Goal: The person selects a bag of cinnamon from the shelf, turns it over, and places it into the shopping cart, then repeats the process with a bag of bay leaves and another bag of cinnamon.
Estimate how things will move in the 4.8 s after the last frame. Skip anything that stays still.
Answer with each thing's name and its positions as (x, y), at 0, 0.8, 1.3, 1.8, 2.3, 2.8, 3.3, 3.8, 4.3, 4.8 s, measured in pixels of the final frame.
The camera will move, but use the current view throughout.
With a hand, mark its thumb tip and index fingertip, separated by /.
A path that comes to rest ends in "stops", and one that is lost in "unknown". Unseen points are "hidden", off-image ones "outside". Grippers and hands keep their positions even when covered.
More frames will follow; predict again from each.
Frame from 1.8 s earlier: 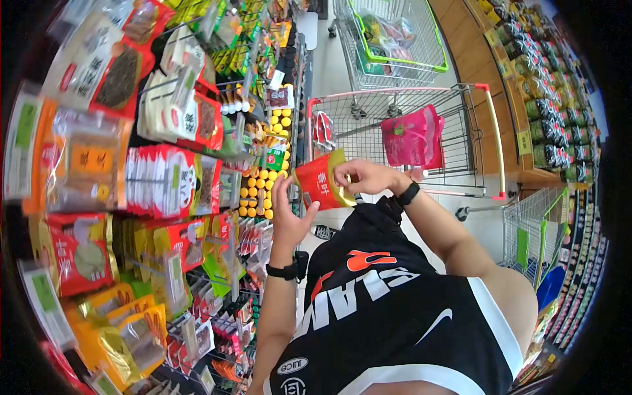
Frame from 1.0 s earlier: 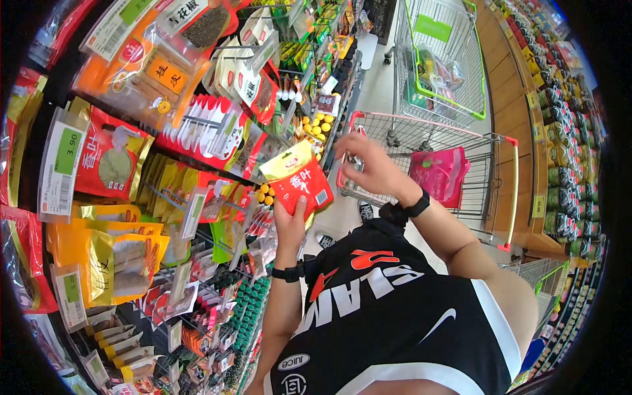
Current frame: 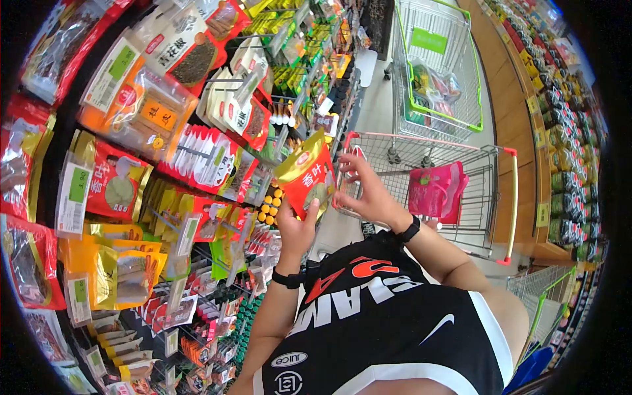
red and gold bay leaf bag: (307, 178) (336, 172) (340, 170) (334, 171) (267, 208) (187, 181) (148, 187) (134, 184) (124, 188) (119, 187)
white and green price tag in clear holder: (74, 197) (74, 197) (74, 197) (74, 197) (74, 197) (74, 197) (51, 190) (52, 188) (74, 197) (74, 197)
left hand: (317, 201)/(309, 190) (346, 229)/(339, 197) (352, 228)/(346, 193) (349, 225)/(322, 181) (291, 233)/(279, 215) (168, 247)/(126, 235) (110, 250)/(66, 228) (119, 242)/(75, 219) (222, 243)/(194, 218) (285, 252)/(276, 238)
right hand: (337, 197)/(339, 159) (355, 202)/(331, 188) (362, 200)/(335, 183) (360, 172)/(330, 173) (292, 219)/(274, 168) (217, 197)/(204, 185) (175, 199)/(162, 190) (158, 197)/(149, 187) (157, 195)/(132, 181) (173, 215)/(152, 205)

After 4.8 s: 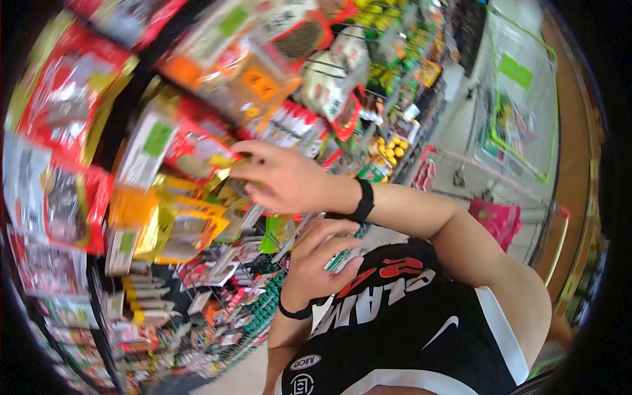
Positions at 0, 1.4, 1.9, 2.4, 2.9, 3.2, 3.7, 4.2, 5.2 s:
red and gold bay leaf bag: hidden (416, 195) (438, 201) (452, 209) (406, 230) (372, 250) (243, 211) (195, 182) (199, 164)
left hand: (358, 255)/(357, 241) (414, 211)/(407, 209) (428, 205)/(425, 205) (436, 211)/(441, 203) (397, 255)/(392, 236) (362, 266)/(360, 249) (328, 283)/(323, 269) (325, 294)/(321, 281) (310, 287)/(306, 274)
right hand: (254, 189)/(234, 174) (474, 249)/(475, 243) (487, 227)/(489, 217) (445, 238)/(455, 198) (429, 235)/(405, 226) (389, 278)/(369, 250) (291, 239)/(260, 179) (232, 200)/(194, 153) (216, 175)/(181, 127)

